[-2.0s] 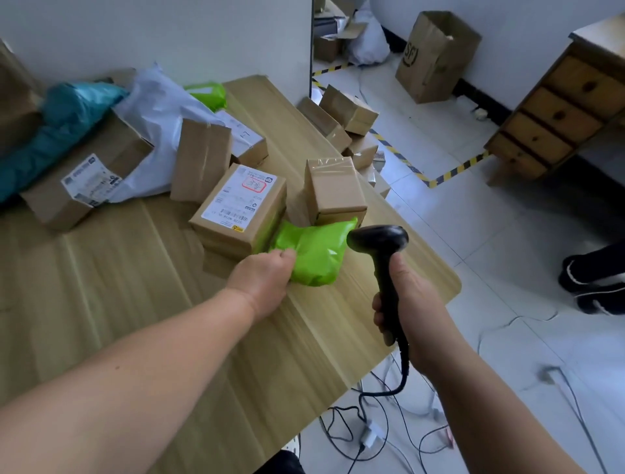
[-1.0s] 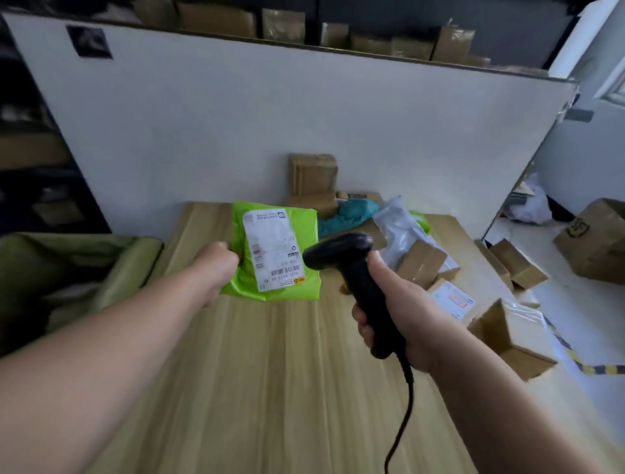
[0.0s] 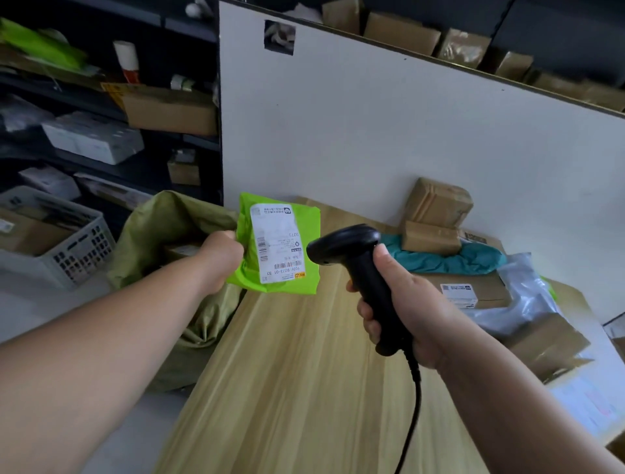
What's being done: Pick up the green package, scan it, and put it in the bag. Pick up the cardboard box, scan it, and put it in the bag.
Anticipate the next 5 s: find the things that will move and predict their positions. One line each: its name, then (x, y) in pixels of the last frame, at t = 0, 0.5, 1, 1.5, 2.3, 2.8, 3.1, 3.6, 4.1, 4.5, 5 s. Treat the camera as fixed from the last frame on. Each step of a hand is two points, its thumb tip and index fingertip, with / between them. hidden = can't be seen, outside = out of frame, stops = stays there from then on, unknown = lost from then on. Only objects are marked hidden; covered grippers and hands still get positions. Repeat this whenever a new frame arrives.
black barcode scanner: (367, 275) (293, 255) (270, 258) (324, 278) outside outside outside (516, 375) (457, 357) (449, 336) (453, 335)
green plastic package: (277, 244) (219, 237) (165, 214) (187, 266) stops
cardboard box with red-stamped label: (584, 403) (584, 403) (584, 403) (584, 403) (584, 403) (587, 411) (541, 404) (411, 370) (391, 367) stops
left hand: (238, 251)/(257, 242) (173, 240)/(186, 240) (132, 219)/(132, 222) (230, 259)/(223, 246) (576, 408)/(549, 372) (590, 459)/(539, 374) (516, 430)/(506, 353) (373, 348)/(404, 318) (358, 335)/(356, 342) (353, 327)/(356, 336) (352, 327)/(355, 336)
right hand: (374, 242)/(346, 293) (299, 226)/(277, 270) (273, 232)/(260, 273) (329, 252)/(308, 291) outside outside outside (531, 355)/(494, 379) (463, 330)/(446, 367) (447, 307)/(440, 355) (455, 304)/(444, 352)

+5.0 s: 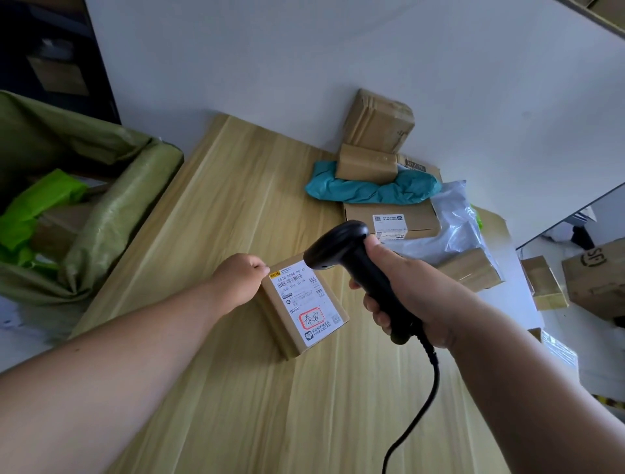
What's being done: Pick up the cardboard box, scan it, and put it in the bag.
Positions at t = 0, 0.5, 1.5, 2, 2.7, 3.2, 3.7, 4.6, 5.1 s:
black barcode scanner: (361, 270) (355, 282) (191, 185) (198, 187) (407, 255) (456, 278) (446, 273) (304, 223) (200, 188)
cardboard box with red-stamped label: (303, 304) (300, 302) (52, 143) (96, 163) stops
flat cardboard box: (392, 221) (392, 221) (392, 221) (392, 221) (392, 221) (395, 222) (397, 217) (208, 225) (77, 164)
left hand: (263, 266)/(268, 275) (286, 296)/(271, 313) (10, 123)/outside (43, 142)/(39, 144) (324, 222)/(318, 192) (374, 247)/(374, 210) (360, 229)/(361, 210) (162, 190)/(167, 178) (17, 136)/(13, 114)
right hand: (365, 234)/(350, 289) (337, 290)/(342, 298) (161, 191)/(179, 194) (173, 194)/(187, 195) (387, 258)/(390, 268) (438, 281)/(441, 291) (430, 276)/(429, 285) (323, 181)/(277, 240) (204, 137)/(177, 206)

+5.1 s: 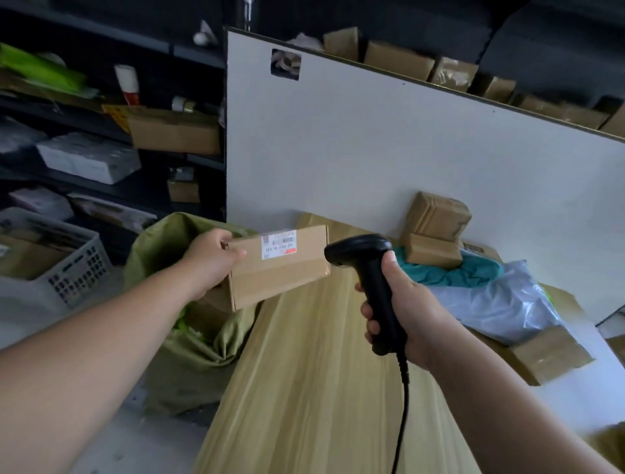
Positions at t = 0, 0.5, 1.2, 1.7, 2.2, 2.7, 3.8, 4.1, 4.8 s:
black barcode scanner: (373, 281) (314, 275) (410, 310) outside outside outside outside (624, 420) (498, 308)
flat cardboard box: (278, 265) (184, 237) (172, 287) stops
small narrow cardboard box: (550, 354) (550, 354) (550, 354) (550, 354) (572, 362) (620, 398) (574, 379) (605, 399) (415, 291)
left hand: (242, 248)/(235, 234) (169, 260)/(144, 249) (304, 285)/(289, 263) (517, 376)/(502, 336) (565, 397)/(537, 339) (566, 392)/(524, 341) (564, 401)/(542, 371) (576, 396)/(569, 381) (389, 308)/(392, 299)
right hand: (382, 251)/(351, 292) (318, 245)/(298, 287) (418, 285)/(392, 321) outside/(614, 436) outside outside outside (591, 408)/(591, 414) (490, 290)/(481, 316)

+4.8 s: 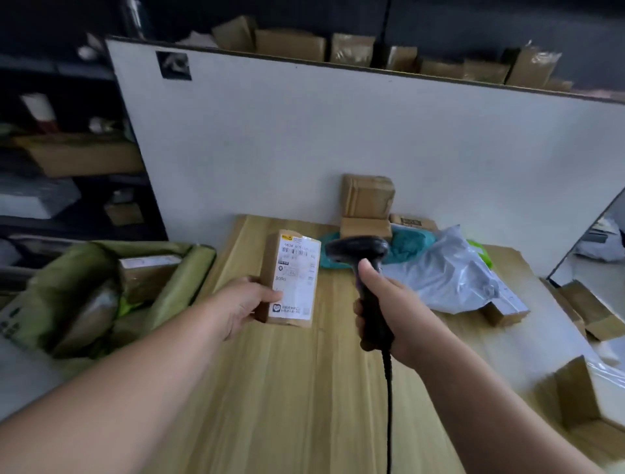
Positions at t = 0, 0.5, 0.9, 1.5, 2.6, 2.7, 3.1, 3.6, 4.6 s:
black barcode scanner: (367, 281) (235, 251) (181, 248) (150, 247) (258, 294) (283, 301) (504, 372) outside outside
small narrow cardboard box: (291, 278) (181, 268) (147, 273) (121, 279) (135, 315) stops
taped cube-shaped cardboard box: (593, 403) (593, 403) (593, 403) (593, 403) (593, 403) (593, 403) (593, 403) (593, 403) (535, 366)
left hand: (280, 299)/(282, 289) (174, 292)/(175, 277) (136, 297)/(137, 279) (107, 301)/(106, 287) (178, 297)/(171, 273) (211, 300)/(207, 272) (395, 341)/(388, 306) outside/(592, 371) (590, 386)/(550, 374)
right hand: (356, 264)/(356, 292) (240, 216)/(220, 265) (183, 210)/(168, 264) (149, 211)/(136, 264) (262, 263)/(245, 305) (289, 270)/(270, 312) (519, 342)/(481, 376) outside outside

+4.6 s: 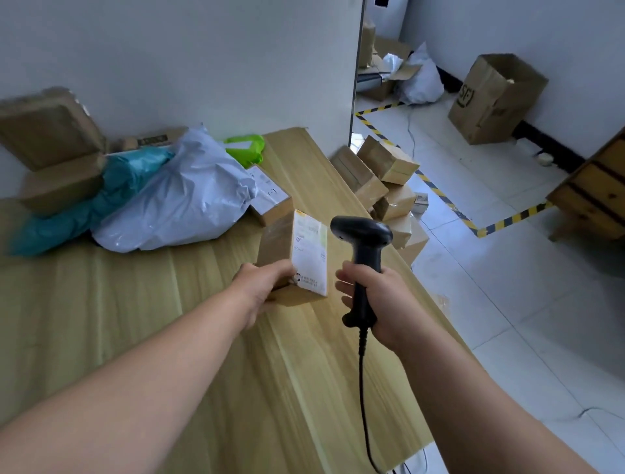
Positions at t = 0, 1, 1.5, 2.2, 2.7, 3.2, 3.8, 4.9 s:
black barcode scanner: (365, 261) outside hidden hidden outside outside outside (77, 95)
taped cube-shaped cardboard box: (294, 256) outside outside outside outside outside stops
left hand: (298, 268)/(278, 268) outside outside outside outside outside outside outside
right hand: (341, 267)/(342, 270) outside unknown

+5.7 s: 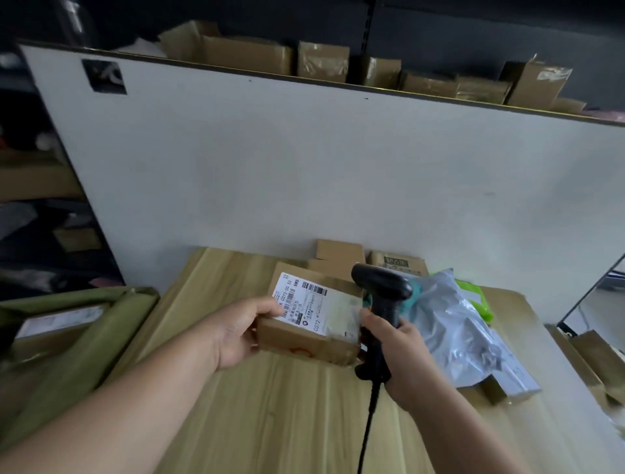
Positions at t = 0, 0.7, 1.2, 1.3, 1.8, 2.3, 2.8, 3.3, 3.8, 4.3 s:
black barcode scanner: (382, 310) outside outside outside outside outside outside outside (81, 444) outside
worn taped cardboard box: (312, 315) (1, 417) outside outside outside outside outside outside outside hidden
left hand: (283, 316)/(288, 313) outside outside outside outside outside outside outside (15, 378)/(13, 336) (303, 466)/(290, 387)
right hand: (357, 314)/(358, 323) outside/(8, 430) outside outside outside outside outside outside (42, 404)/(101, 446) outside

